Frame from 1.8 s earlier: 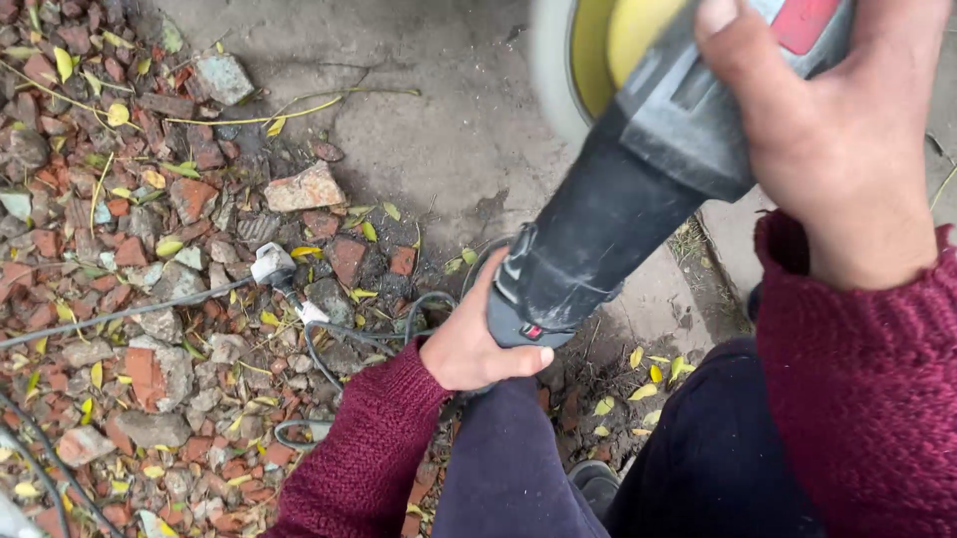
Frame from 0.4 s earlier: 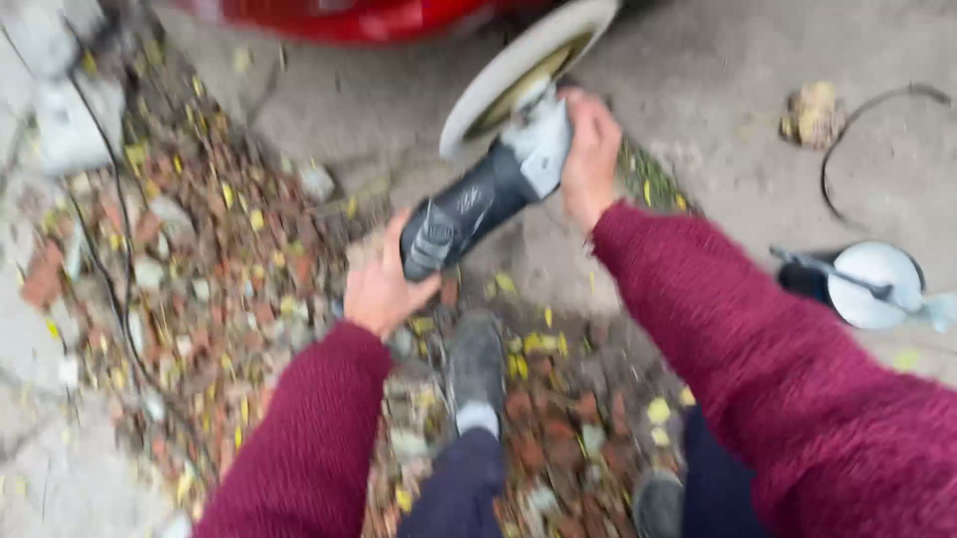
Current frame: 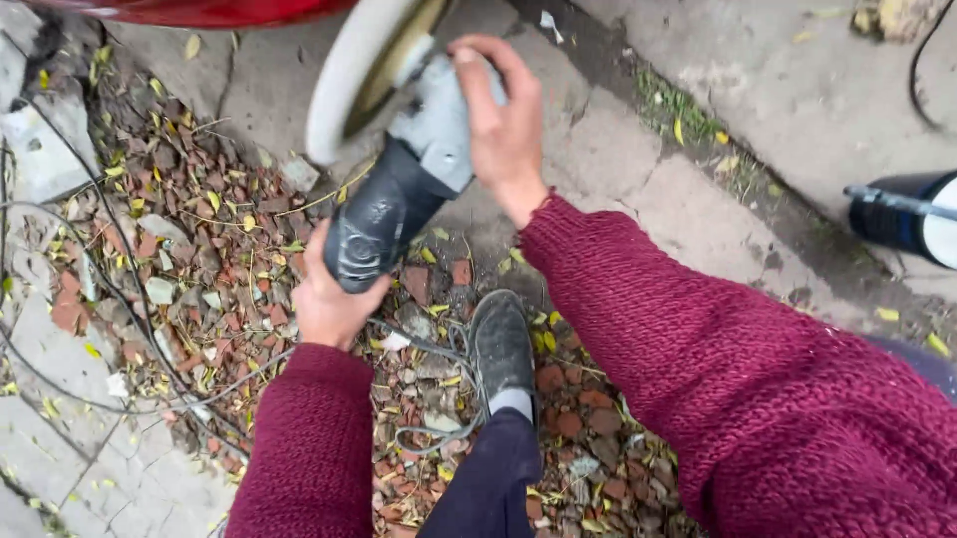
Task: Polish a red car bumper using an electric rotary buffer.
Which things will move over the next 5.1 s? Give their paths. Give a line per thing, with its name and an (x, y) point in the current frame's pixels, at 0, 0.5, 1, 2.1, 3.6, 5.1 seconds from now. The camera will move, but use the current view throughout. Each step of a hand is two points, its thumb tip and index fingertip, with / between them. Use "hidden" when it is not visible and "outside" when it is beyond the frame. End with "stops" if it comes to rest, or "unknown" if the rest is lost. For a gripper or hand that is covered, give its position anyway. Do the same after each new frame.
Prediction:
electric rotary buffer with white pad: (411, 149) (361, 170) (442, 109) (391, 138) (406, 133) (375, 180)
left hand: (384, 278)/(321, 224) (346, 294)/(277, 246) (405, 256)/(343, 195) (348, 256)/(293, 207) (375, 257)/(315, 203) (368, 301)/(306, 252)
right hand: (463, 60)/(453, 54) (400, 94)/(401, 88) (494, 5)/(500, 13) (430, 62)/(418, 53) (440, 53)/(443, 52) (381, 91)/(403, 89)

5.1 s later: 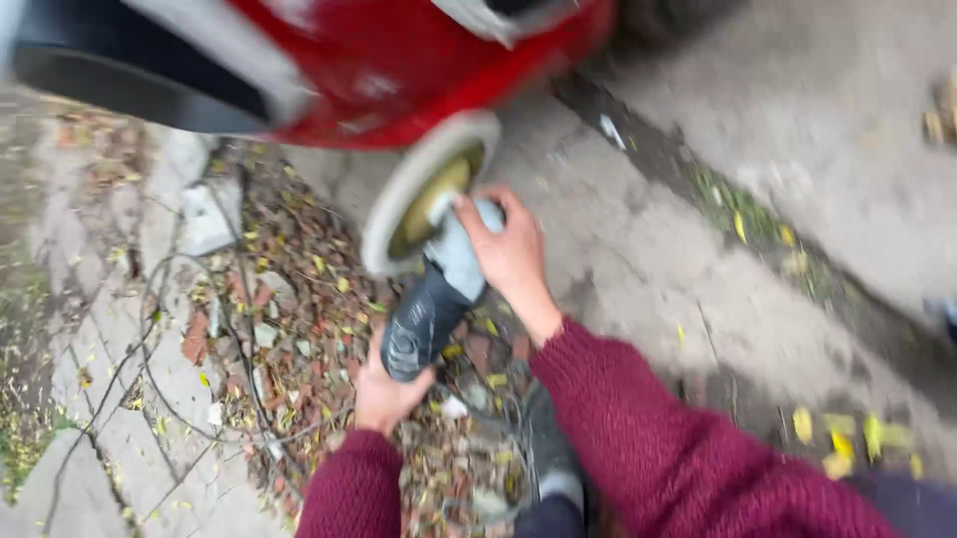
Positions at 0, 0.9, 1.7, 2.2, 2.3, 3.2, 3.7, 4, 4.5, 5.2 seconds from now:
electric rotary buffer with white pad: (446, 266) hidden hidden hidden hidden outside (249, 283) (341, 240) (311, 198) (415, 182)

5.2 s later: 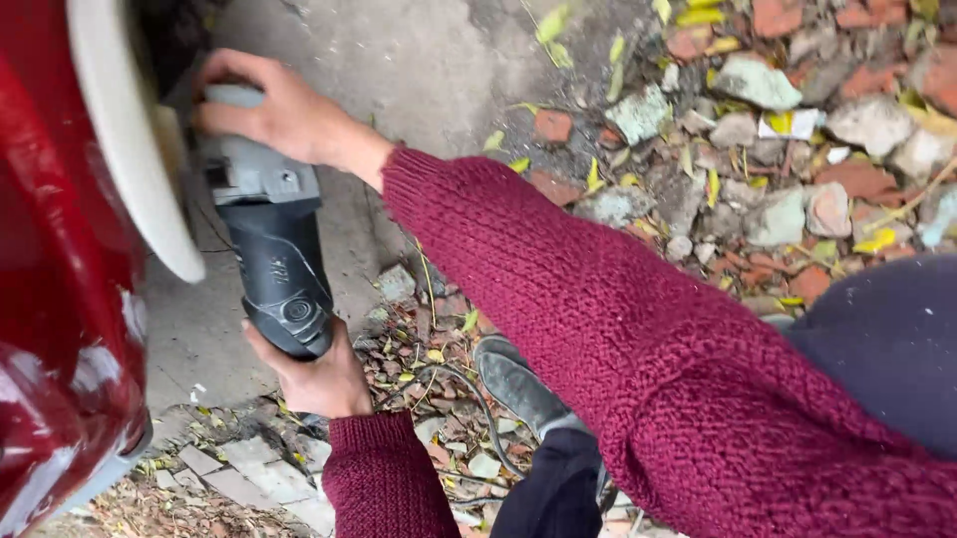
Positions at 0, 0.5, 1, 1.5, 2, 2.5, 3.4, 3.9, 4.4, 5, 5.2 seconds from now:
electric rotary buffer with white pad: (247, 187) (240, 318) (232, 172) (232, 283) (242, 271) (234, 208) (247, 216) (262, 336) (216, 236) (250, 364) (224, 314)
left hand: (322, 327)/(244, 334) (325, 402)/(252, 424) (316, 300)/(235, 310) (309, 370)/(234, 383) (365, 362)/(270, 378) (383, 316)/(287, 320) (359, 323)/(265, 335) (367, 405)/(280, 417) (382, 338)/(295, 339) (394, 411)/(340, 414) (391, 383)/(325, 384)
right hand: (205, 125)/(204, 103) (229, 233)/(234, 238) (196, 59)/(202, 74) (195, 199)/(213, 200) (202, 181)/(249, 180) (154, 93)/(222, 96) (180, 124)/(216, 121) (214, 277)/(242, 262) (143, 154)/(192, 123) (198, 319)/(227, 290) (174, 261)/(214, 236)

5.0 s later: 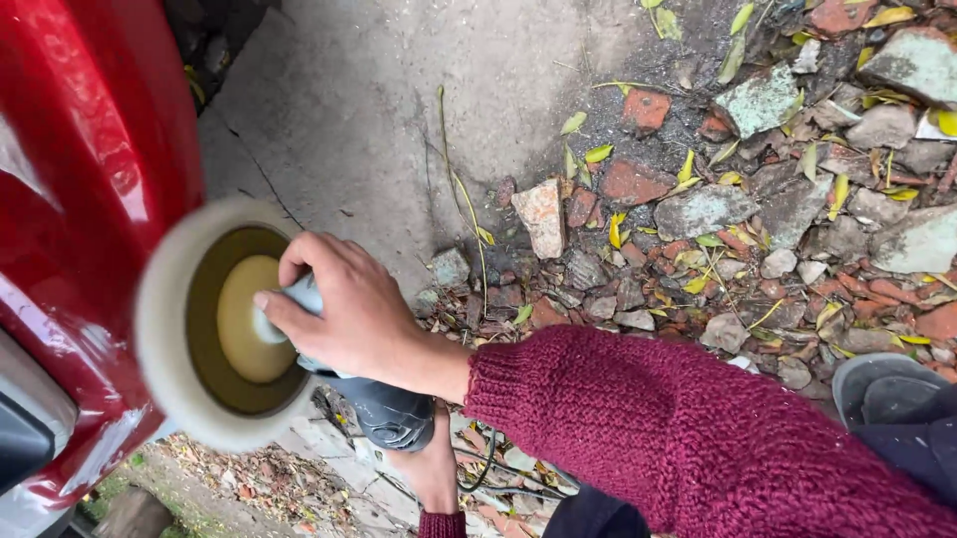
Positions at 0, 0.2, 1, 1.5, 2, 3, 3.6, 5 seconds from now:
electric rotary buffer with white pad: (307, 344) (285, 294) (318, 372) (330, 232) (316, 374) (355, 345) (377, 340) (350, 323)
left hand: (442, 399)/(388, 394) (442, 374)/(376, 364) (412, 434)/(335, 447) (393, 337)/(312, 338) (382, 436)/(314, 454) (427, 407)/(361, 415) (460, 399)/(404, 399) (406, 399)/(344, 407)
right hand: (260, 303)/(290, 274) (239, 246)/(280, 219) (281, 330)/(289, 300) (289, 157)/(285, 147) (291, 331)/(287, 321) (308, 307)/(307, 298) (318, 297)/(313, 285) (292, 252)/(290, 223)

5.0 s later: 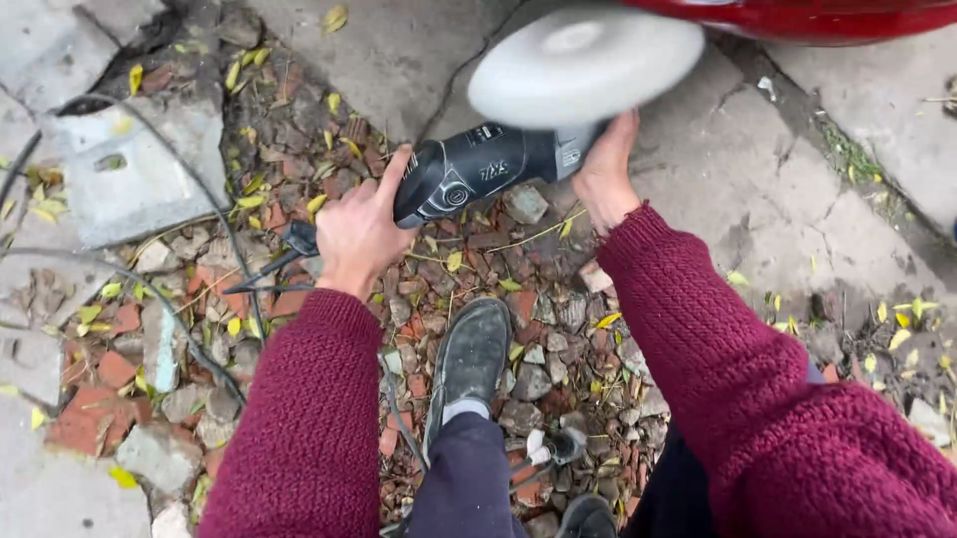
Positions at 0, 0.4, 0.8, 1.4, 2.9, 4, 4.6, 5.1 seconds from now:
electric rotary buffer with white pad: (531, 142) (470, 122) (434, 129) (616, 143) (701, 159) (438, 134) (684, 167) (661, 172)
left hand: (416, 213)/(400, 142) (375, 215)/(357, 139) (364, 238)/(318, 166) (491, 212)/(494, 129) (550, 219)/(563, 138) (332, 235)/(308, 146) (555, 245)/(549, 163) (546, 265)/(527, 196)
right hand: (615, 84)/(605, 68) (560, 62)/(556, 58) (500, 48)/(487, 44) (723, 96)/(693, 83) (810, 114)/(787, 128) (544, 85)/(538, 87) (797, 128)/(785, 125) (762, 137)/(764, 139)

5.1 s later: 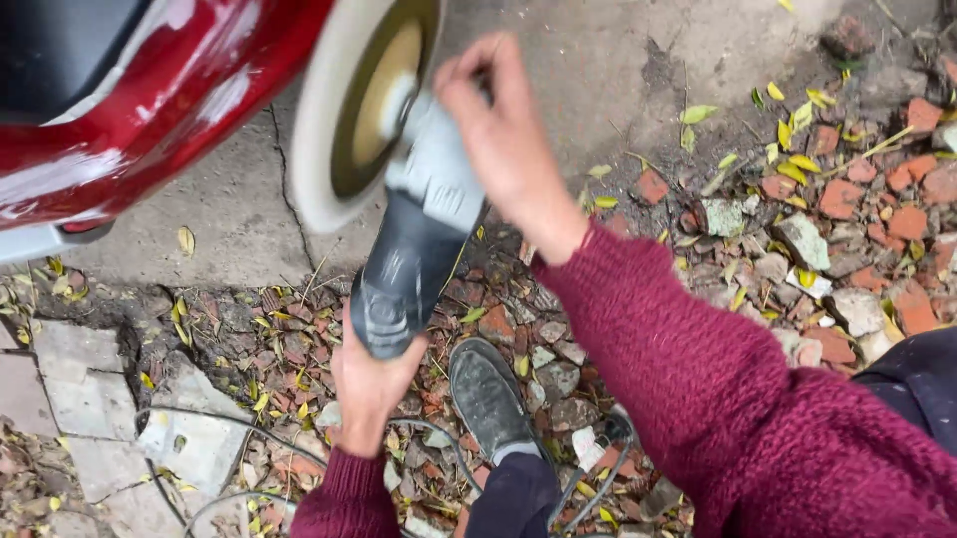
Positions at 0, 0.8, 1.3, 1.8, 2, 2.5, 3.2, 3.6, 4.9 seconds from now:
electric rotary buffer with white pad: (419, 187) (390, 264) (543, 102) (447, 207) (368, 290) (412, 243) (583, 22) (443, 206) (430, 224)
left hand: (419, 335)/(360, 289) (459, 419)/(446, 381) (528, 319)/(509, 282) (501, 368)/(422, 310) (467, 411)/(405, 373) (488, 384)/(426, 341) (597, 259)/(508, 182) (505, 368)/(425, 322) (493, 369)/(420, 328)
right hand: (445, 87)/(457, 76) (328, 256)/(355, 172) outside (423, 145)/(458, 67) (308, 270)/(315, 196) (364, 215)/(386, 145) outside (440, 151)/(459, 74) (412, 189)/(430, 118)

